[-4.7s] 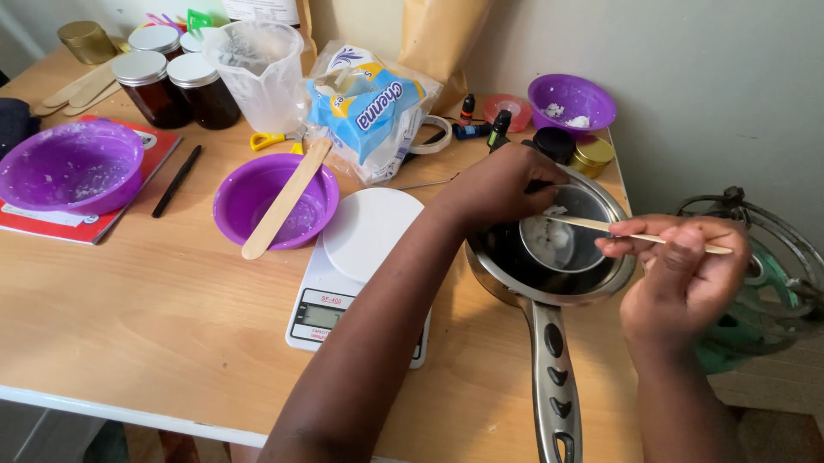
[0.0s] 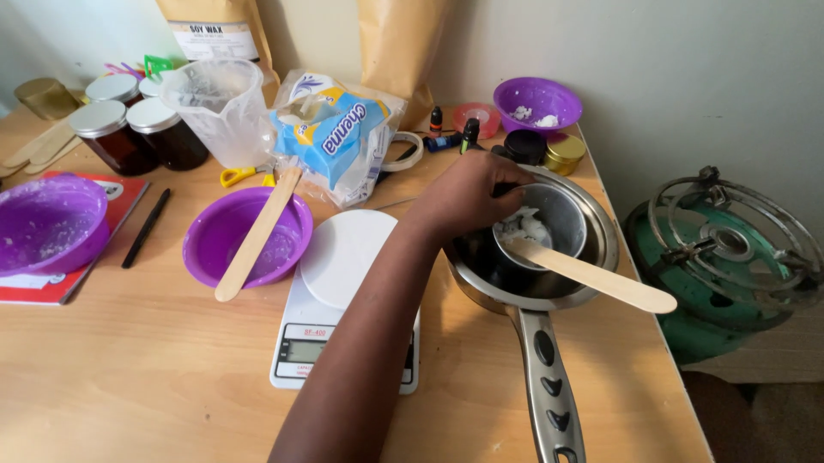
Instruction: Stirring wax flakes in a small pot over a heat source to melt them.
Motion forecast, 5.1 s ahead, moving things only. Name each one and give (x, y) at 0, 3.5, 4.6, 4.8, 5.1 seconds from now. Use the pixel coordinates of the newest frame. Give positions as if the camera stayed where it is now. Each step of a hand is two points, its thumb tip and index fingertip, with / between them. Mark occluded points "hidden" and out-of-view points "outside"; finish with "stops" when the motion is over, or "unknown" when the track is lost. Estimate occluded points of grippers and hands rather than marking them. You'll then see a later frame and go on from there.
wooden stirring stick: (592, 275) (592, 275) (586, 223) (600, 221) (575, 221)
left hand: (520, 198)/(536, 186) (510, 196)/(513, 206) (508, 195)/(502, 201) (508, 196)/(498, 201) (511, 196)/(511, 202)

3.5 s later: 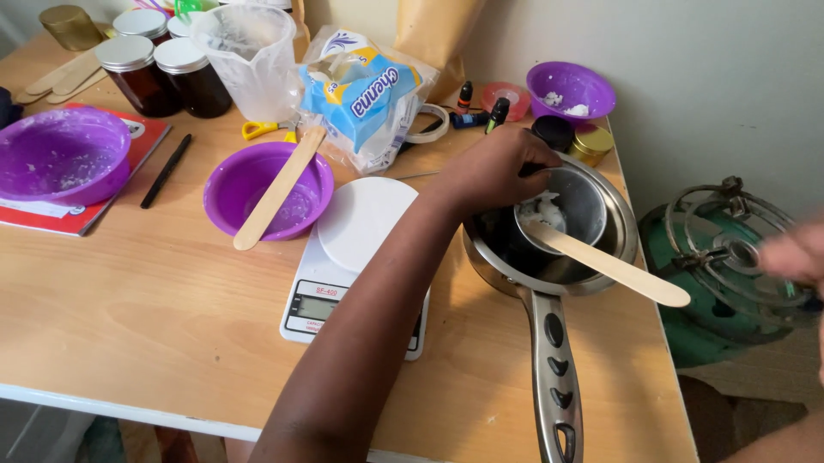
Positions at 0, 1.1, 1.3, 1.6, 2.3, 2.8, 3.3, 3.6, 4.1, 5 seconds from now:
wooden stirring stick: (608, 265) (622, 209) (639, 207) (611, 206) (621, 220) (650, 218) (619, 198) (609, 215) (637, 219) (620, 214)
left hand: (543, 176)/(544, 187) (541, 176)/(533, 181) (540, 176)/(530, 181) (544, 177)/(542, 183) (535, 175)/(521, 176) (532, 172)/(517, 175) (536, 173)/(519, 173) (534, 174)/(518, 175) (538, 178)/(522, 182) (549, 183)/(541, 194)
right hand: (799, 362)/(760, 247) (663, 195)/(667, 198) (682, 192)/(707, 208) (653, 193)/(655, 193) (624, 222)/(617, 226) (709, 208)/(705, 204) (639, 193)/(648, 180) (627, 203)/(629, 191) (699, 198)/(687, 194) (657, 221)/(630, 216)

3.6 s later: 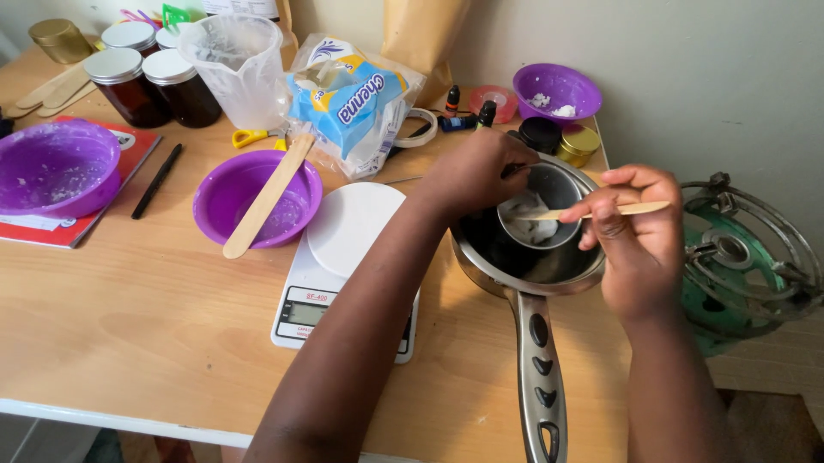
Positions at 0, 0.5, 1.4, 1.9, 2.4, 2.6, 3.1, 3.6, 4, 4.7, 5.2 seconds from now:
wooden stirring stick: (590, 212) (615, 214) (600, 210) (645, 221) (603, 229) (596, 213) (638, 215) (590, 214) (583, 229) (645, 206) (607, 201)
left hand: (518, 174)/(503, 174) (522, 177)/(507, 182) (533, 182)/(525, 193) (534, 181)/(521, 192) (527, 173)/(531, 177) (529, 176)/(531, 185) (533, 179)/(535, 187) (527, 177)/(538, 179) (531, 175)/(542, 170) (525, 174)/(537, 174) (524, 174)/(508, 180)
right hand: (604, 200)/(608, 188) (670, 193)/(661, 189) (632, 216)/(608, 212) (719, 205)/(700, 208) (581, 217)/(600, 229) (594, 204)/(607, 212) (681, 197)/(681, 203) (626, 195)/(614, 199) (569, 219)/(557, 225) (718, 191)/(710, 179) (646, 192)/(641, 185)

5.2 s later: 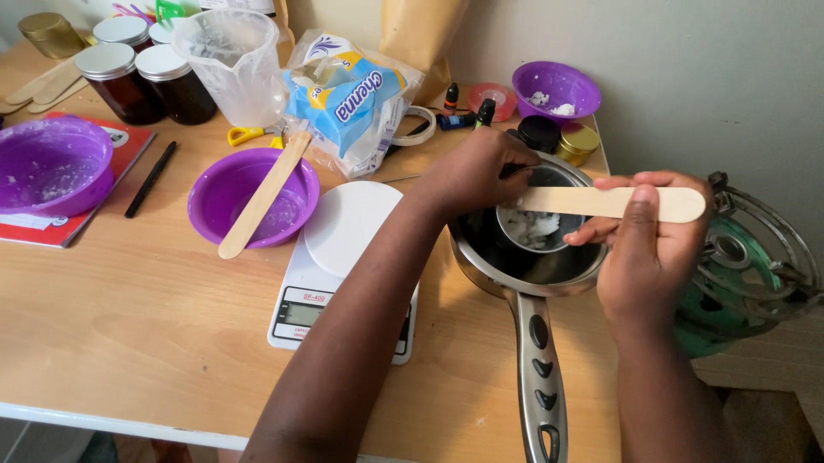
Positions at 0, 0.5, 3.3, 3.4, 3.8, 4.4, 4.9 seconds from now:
wooden stirring stick: (608, 202) (586, 218) (621, 212) (621, 212) (621, 212) (602, 181) (609, 201)
left hand: (524, 174)/(508, 180) (518, 173)/(505, 178) (528, 176)/(542, 166) (527, 176)/(540, 167) (521, 175)/(532, 175) (519, 173)/(529, 172) (521, 171)/(520, 179)
right hand: (648, 193)/(642, 186) (604, 204)/(601, 210) unknown

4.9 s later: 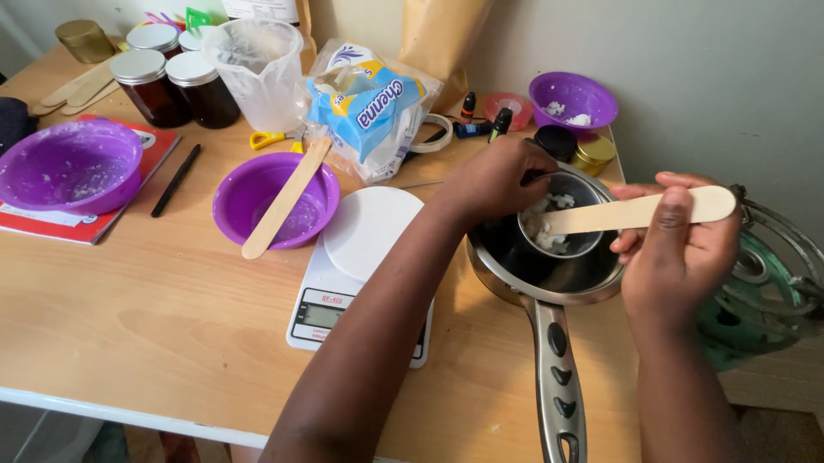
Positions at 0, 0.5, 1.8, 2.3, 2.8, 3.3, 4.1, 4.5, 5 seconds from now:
wooden stirring stick: (633, 213) (654, 218) (595, 227) (592, 232) (609, 220) (648, 214) (601, 252) (631, 230) (671, 233)
left hand: (542, 181)/(541, 189) (539, 183)/(533, 188) (537, 181)/(526, 188) (527, 191)/(519, 201) (526, 197)/(532, 198) (526, 199)/(515, 209) stops
right hand: (680, 192)/(669, 185) (716, 209)/(730, 188) (612, 230)/(600, 224) (609, 238)/(595, 229) (637, 221)/(615, 213) (719, 201)/(702, 195) (626, 260)/(613, 261) (637, 222)/(652, 232) (737, 215)/(749, 222)

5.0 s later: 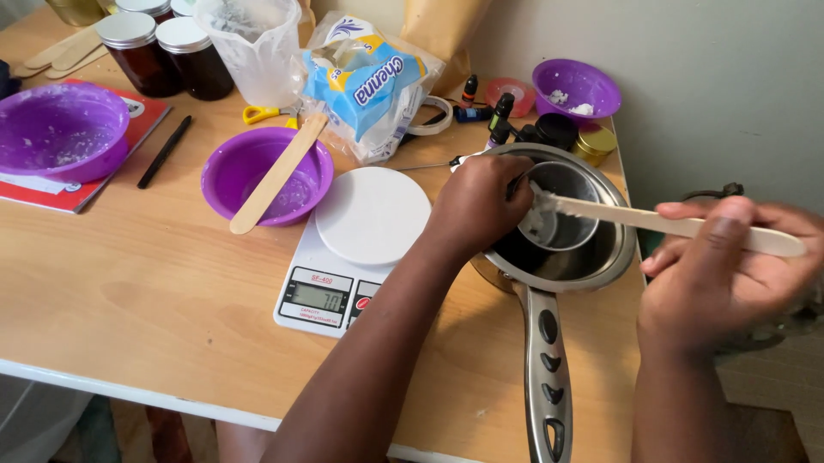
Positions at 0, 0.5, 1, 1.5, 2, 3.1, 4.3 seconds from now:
wooden stirring stick: (669, 224) (658, 232) (639, 223) (616, 218) (594, 228) (648, 224) (628, 218)
left hand: (517, 185)/(508, 194) (518, 189)/(511, 198) (517, 190)/(507, 199) (520, 192)/(515, 199) (516, 193)/(519, 196) (520, 195)/(522, 193) (517, 193)/(527, 193)
right hand: (739, 206)/(750, 214) (718, 205)/(728, 217) (698, 201)/(710, 208) (667, 203)/(665, 196) (616, 234)/(602, 228) (696, 205)/(701, 205) (678, 199)/(679, 194)

